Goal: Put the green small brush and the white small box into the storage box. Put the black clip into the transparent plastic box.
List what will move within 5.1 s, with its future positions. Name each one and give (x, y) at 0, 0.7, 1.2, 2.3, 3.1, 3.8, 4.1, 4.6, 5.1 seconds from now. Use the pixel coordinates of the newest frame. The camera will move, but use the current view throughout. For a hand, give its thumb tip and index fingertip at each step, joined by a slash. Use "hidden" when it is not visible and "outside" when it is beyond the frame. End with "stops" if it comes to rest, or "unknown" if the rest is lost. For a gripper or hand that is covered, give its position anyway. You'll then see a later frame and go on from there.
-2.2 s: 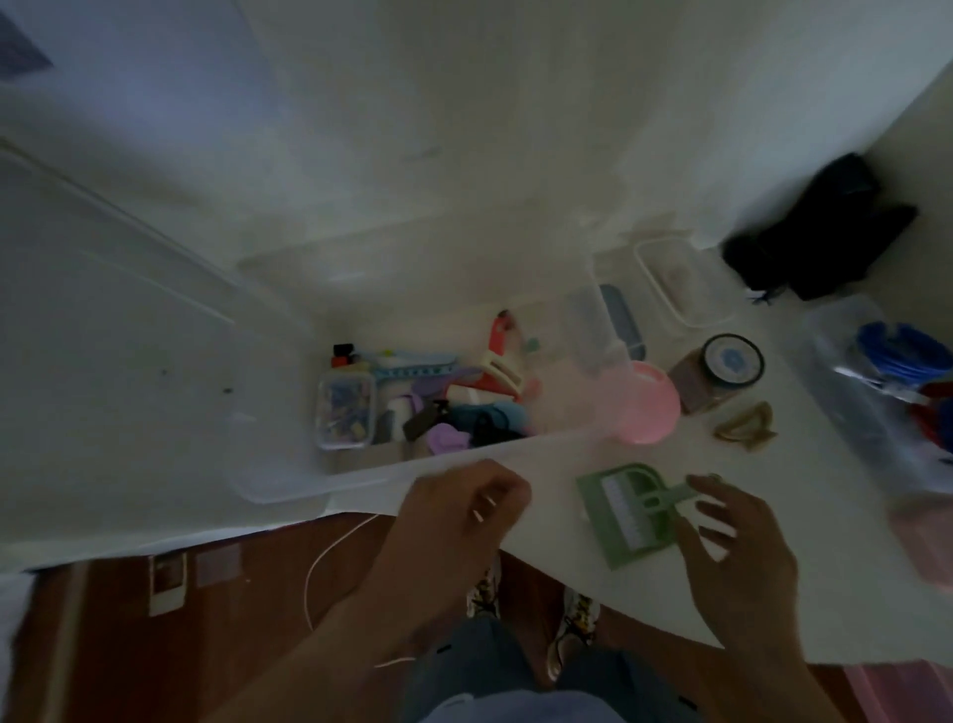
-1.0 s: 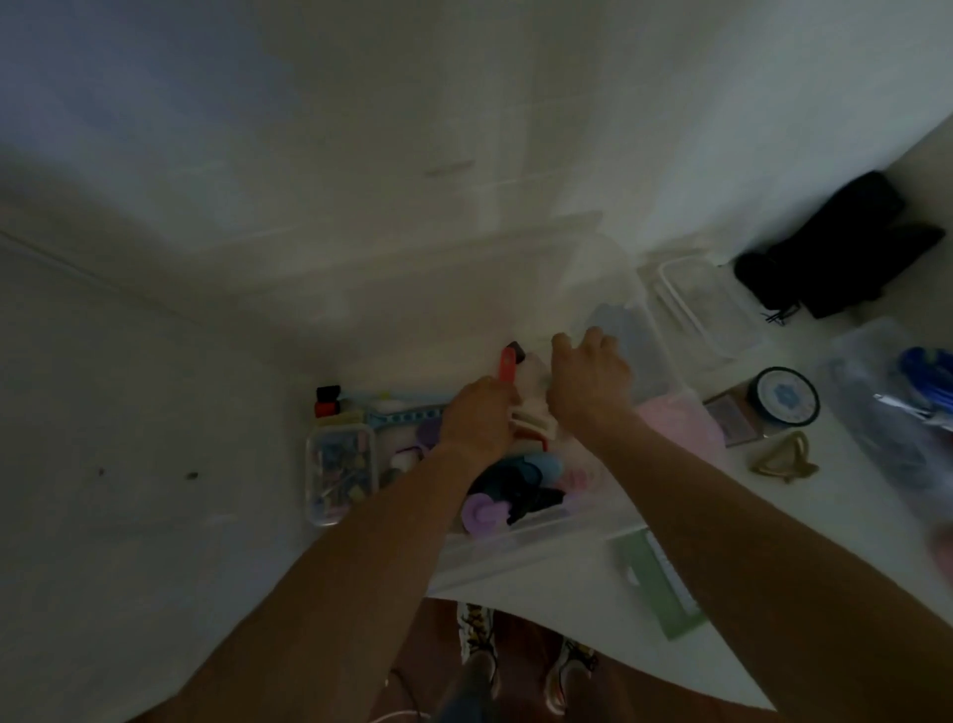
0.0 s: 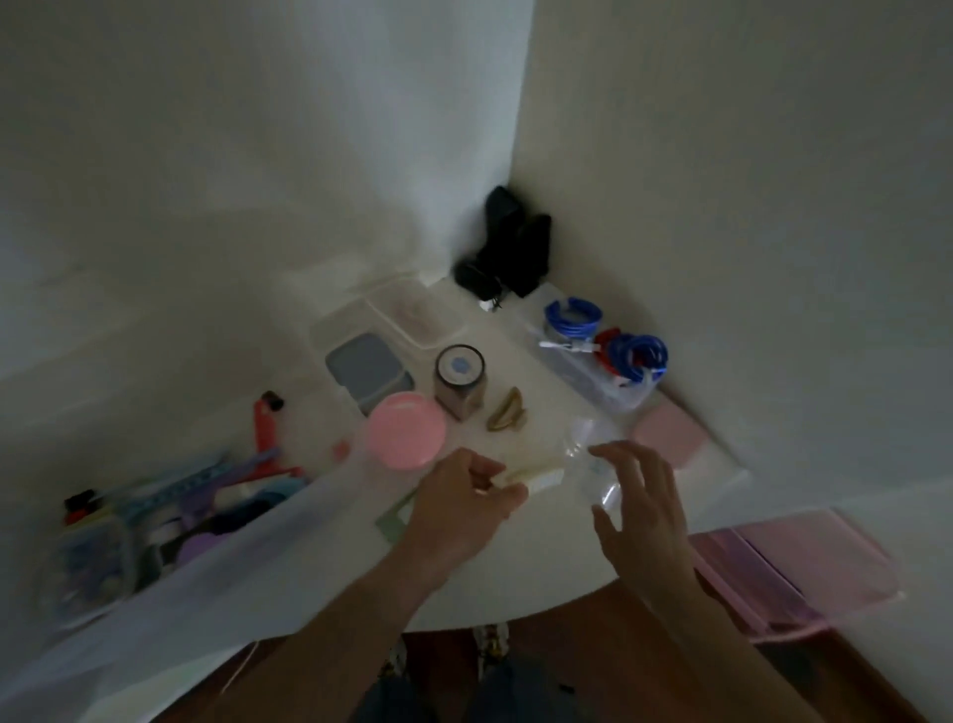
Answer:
clear round container with a green piece: (593, 470) (590, 462) (580, 456) (554, 430) stops
small clear box of colorful items: (89, 569) (89, 569) (89, 569) (89, 569) (95, 564) (118, 462) (399, 420) (632, 506) (656, 514)
left hand: (522, 487)/(501, 474) (581, 509)/(556, 449) (591, 490)/(562, 409) (486, 557)/(497, 511) (57, 588)/outside (113, 509)/(63, 423) (362, 401)/(350, 351) (568, 512)/(557, 494) (571, 520)/(563, 505)
right hand: (593, 510)/(595, 453) (586, 496)/(608, 417) (612, 481)/(585, 414) (537, 518)/(536, 486) (126, 526)/(122, 466) (69, 467)/(113, 454) (400, 405)/(405, 416) (640, 505)/(640, 520) (673, 513)/(663, 536)

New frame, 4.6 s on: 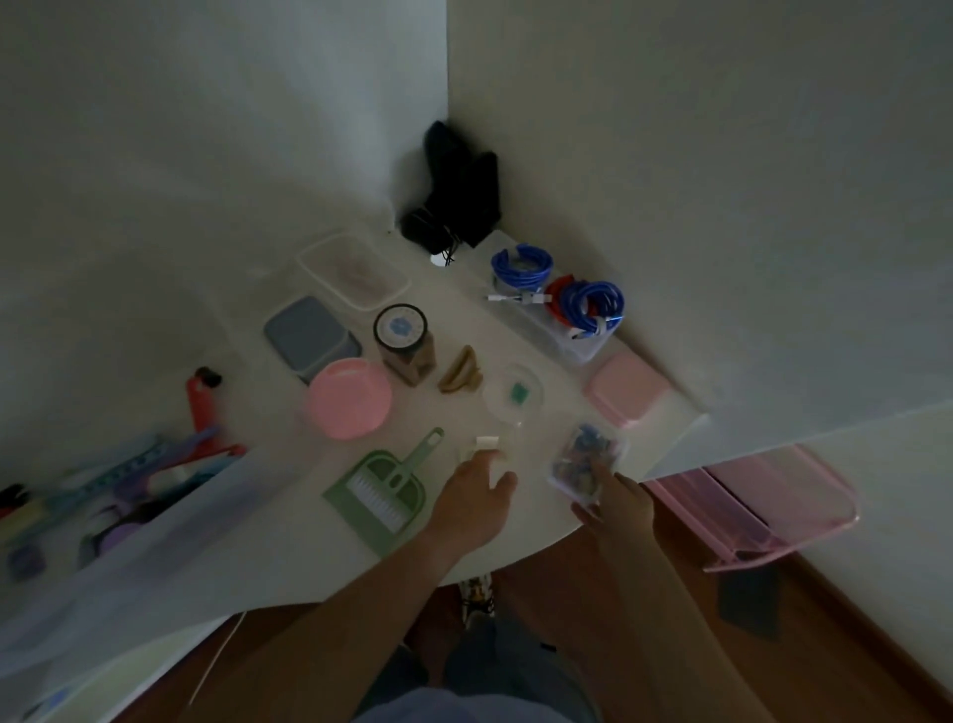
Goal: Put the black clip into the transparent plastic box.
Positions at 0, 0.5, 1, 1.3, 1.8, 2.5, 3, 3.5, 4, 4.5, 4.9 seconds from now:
small clear box of colorful items: (587, 459) (612, 464) (606, 454) stops
dark brown rectangular hair clip: (97, 538) (97, 538) (97, 538) (97, 538) (108, 529) (30, 480) outside outside (324, 364) (459, 372) (451, 369)
blue rounded plastic dispenser: hidden hidden hidden (138, 505) (155, 500) (174, 495) (165, 468) (74, 362) (558, 261) (583, 351) (562, 351)
black claw hair clip: (210, 499) (210, 499) (210, 499) (210, 499) (210, 499) (208, 508) (198, 483) (126, 407) (583, 316) (593, 396) (558, 395)
red lint roller: (205, 434) (205, 434) (205, 434) (205, 434) (205, 434) (216, 432) (173, 427) (45, 314) (512, 306) (603, 322) (580, 345)
left hand: (513, 473)/(505, 454) (520, 479)/(514, 464) (194, 417)/(206, 423) outside (104, 546)/(116, 516) (22, 500)/(40, 496) outside/(5, 510) outside (306, 384)/(317, 380) (465, 388)/(446, 387) (446, 385)/(438, 384)
right hand: (591, 459)/(593, 473) (627, 463)/(618, 486) (269, 391)/(288, 366) (130, 469)/(129, 438) (196, 485)/(179, 460) (181, 502)/(206, 462) (157, 474)/(164, 434) (109, 378)/(104, 322) (591, 282)/(522, 271) (599, 374)/(601, 350) (563, 374)/(587, 357)

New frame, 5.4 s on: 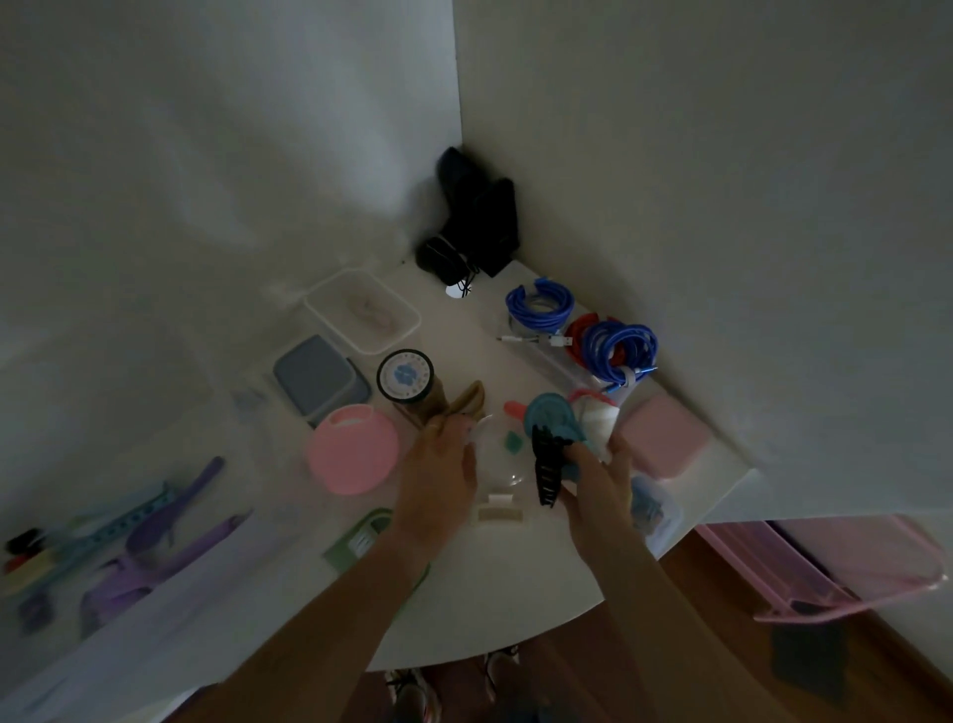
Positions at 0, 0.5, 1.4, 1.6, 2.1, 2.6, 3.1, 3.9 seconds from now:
blue rounded plastic dispenser: (552, 420) (541, 412) (452, 392) (352, 336) (284, 367) (299, 380) stops
black claw hair clip: (548, 464) (550, 448) (542, 414) (555, 406) (440, 374) (408, 311) (376, 293) (354, 186)
red lint roller: (581, 413) (577, 413) (487, 404) stops
transparent box with hinged lid: (362, 310) (362, 310) (362, 310) (362, 310) (362, 310) (362, 310) (371, 278) (337, 261)
left hand: (468, 444)/(469, 425) (536, 424)/(534, 385) (425, 380)/(418, 354) (320, 326)/(314, 295) (273, 338)/(264, 341) (305, 287)/(306, 302) (348, 284)/(363, 278) (306, 284)/(269, 211)
right hand: (565, 450)/(587, 432) (559, 450)/(566, 428) (550, 416)/(546, 402) (552, 407)/(553, 399) (451, 360)/(438, 360) (422, 303)/(426, 299) (369, 280)/(395, 272) (353, 172)/(380, 154)

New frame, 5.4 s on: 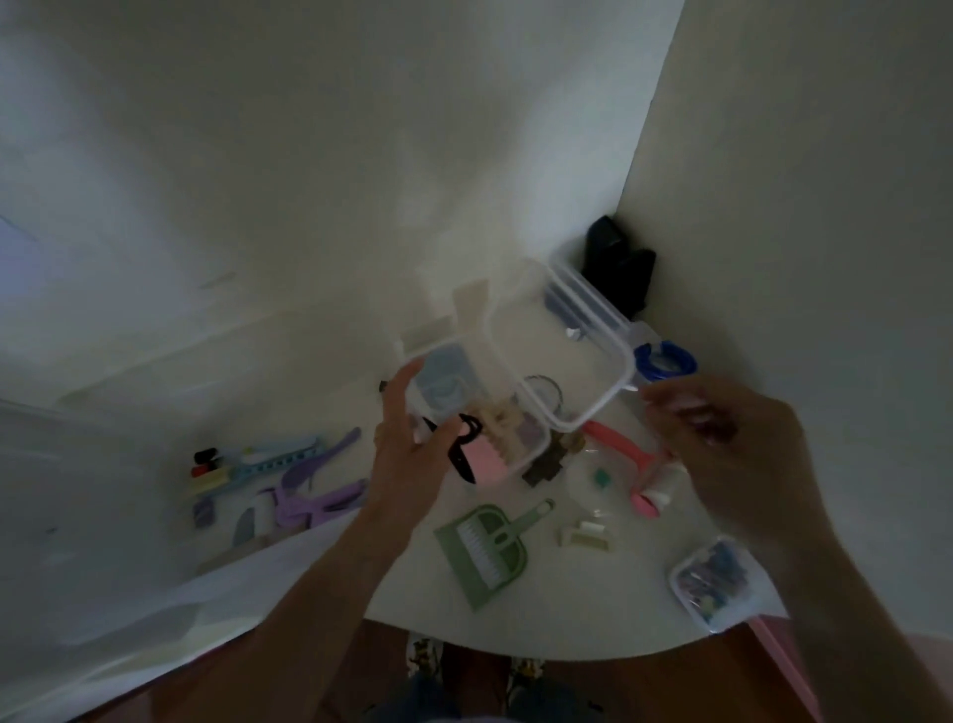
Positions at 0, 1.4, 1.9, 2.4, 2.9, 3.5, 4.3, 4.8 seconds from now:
dark brown rectangular hair clip: (545, 464) (545, 464) (545, 464) (545, 464) (545, 464) (542, 450) (434, 408) (359, 418)
black claw hair clip: (460, 441) (482, 390) (482, 425) (483, 437) (471, 401) (469, 391) (387, 433) (293, 456)
transparent box with hinged lid: (484, 420) (502, 366) (498, 404) (478, 404) (482, 376) (479, 368) (399, 397) (301, 432)
tan hair clip: (570, 440) (580, 401) (561, 310) (466, 376) (449, 354) (448, 346) (383, 374) (295, 397)
left hand: (456, 416)/(423, 364) (477, 366)/(442, 320) (486, 402)/(449, 332) (486, 410)/(443, 343) (472, 370)/(420, 318) (463, 365)/(417, 315) (385, 395)/(350, 345) (298, 409)/(257, 364)
right hand: (652, 411)/(643, 397) (587, 389)/(585, 401) (592, 282)/(607, 267) (488, 337)/(506, 349) (580, 459)/(583, 439) (536, 453)/(568, 448) (436, 426)/(421, 371) (352, 431)/(349, 410)

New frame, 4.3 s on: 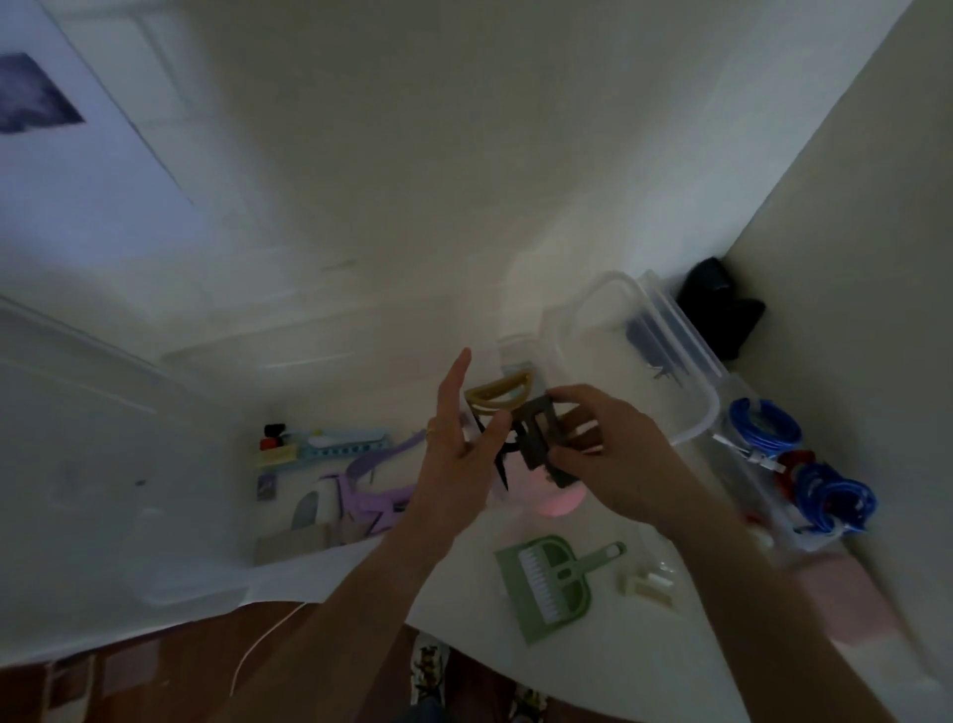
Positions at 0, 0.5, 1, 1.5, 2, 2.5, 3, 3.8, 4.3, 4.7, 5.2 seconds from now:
dark brown rectangular hair clip: (542, 435) (463, 435) (404, 416) (358, 411) (207, 379) (231, 375) (252, 371) (241, 375) (232, 376) (197, 363) (188, 352)
black claw hair clip: (500, 455) (412, 464) (388, 479) (352, 473) (214, 432) (240, 424) (260, 418) (251, 422) (241, 423) (208, 414) (194, 405)
transparent box with hinged lid: (524, 422) (439, 443) (407, 471) (373, 467) (232, 427) (255, 419) (272, 413) (263, 417) (253, 417) (224, 409) (209, 402)
tan hair clip: (499, 392) (413, 403) (361, 430) (336, 431) (276, 410) (229, 393) (249, 388) (237, 392) (227, 393) (193, 381) (185, 370)
purple lint roller with brown roll: (372, 507) (372, 507) (372, 507) (372, 507) (372, 507) (372, 507) (365, 515) (442, 425) stops
blue-gray long-handled brush: (429, 498) (429, 498) (429, 498) (429, 498) (429, 498) (429, 498) (422, 504) (409, 514) (414, 481) (403, 454) (430, 455)
left hand: (504, 416)/(474, 357) (427, 418)/(388, 363) (381, 447)/(352, 380) (342, 446)/(321, 390) (191, 408)/(163, 363) (217, 409)/(191, 368) (238, 404)/(213, 366) (229, 407)/(204, 368) (219, 408)/(196, 369) (182, 395)/(159, 354) (169, 381)/(146, 340)
right hand: (555, 458)/(544, 397) (474, 450)/(475, 427) (416, 411)/(407, 403) (374, 385)/(364, 384) (442, 401)/(426, 390) (410, 474)/(387, 432) (326, 535)/(330, 505) (432, 507)/(420, 495) (438, 458)/(432, 452) (397, 469)/(409, 448) (318, 521)/(314, 498)

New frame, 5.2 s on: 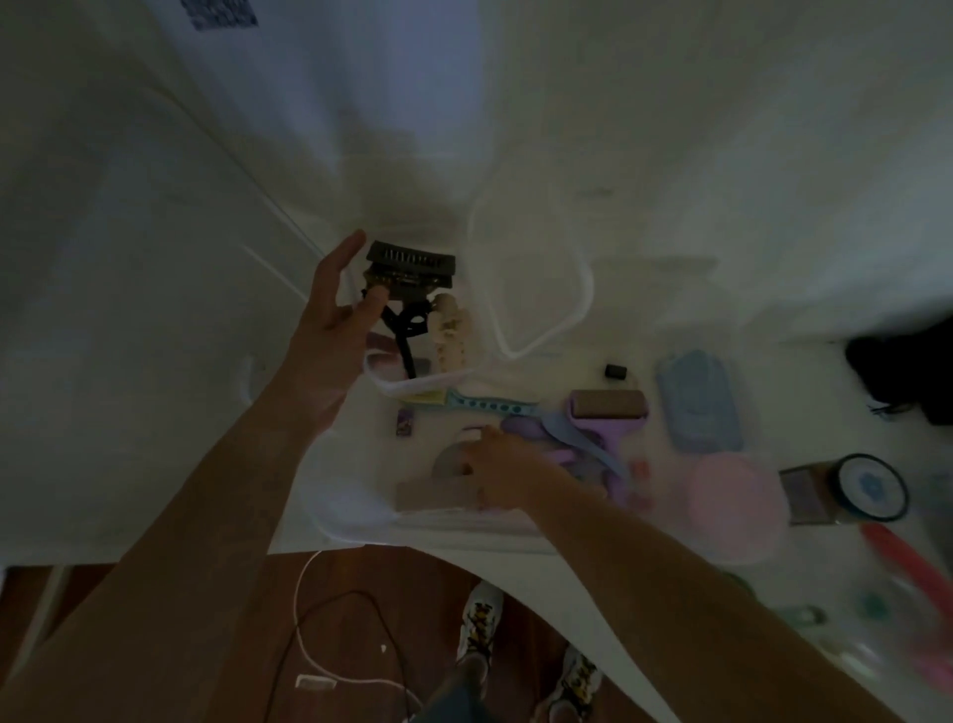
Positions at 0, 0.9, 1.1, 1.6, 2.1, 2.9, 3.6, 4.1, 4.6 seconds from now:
cream rectangular hair clip: (813, 655) (813, 655) (813, 655) (813, 655) (813, 655) (813, 655) (813, 655) (829, 693) outside
dark brown rectangular hair clip: (411, 264) (378, 260) (342, 252) (326, 261) (549, 303) outside (844, 720) (887, 714) outside
black claw hair clip: (404, 328) (367, 325) (340, 322) (327, 329) (524, 385) outside outside outside (929, 696)
transparent box with hinged lid: (418, 328) (384, 328) (356, 327) (348, 339) (560, 382) outside outside outside outside
tan hair clip: (402, 285) (374, 287) (339, 283) (325, 291) (531, 330) hidden hidden hidden hidden
beige rectangular block: (438, 493) (559, 460) stops
purple lint roller with white roll: (484, 444) (510, 478) (510, 478) (510, 478) (510, 478) hidden hidden hidden hidden
left hand: (386, 294)/(369, 239) (337, 284)/(327, 234) (296, 281)/(284, 227) (280, 288)/(268, 238) (501, 327)/(500, 259) outside outside/(787, 721) outside/(799, 696) outside/(924, 646)
right hand: (475, 483)/(467, 454) (571, 381)/(562, 374) (518, 376)/(508, 365) (465, 423)/(456, 397) (745, 387)/(671, 320) outside outside (860, 721)/(876, 720) outside

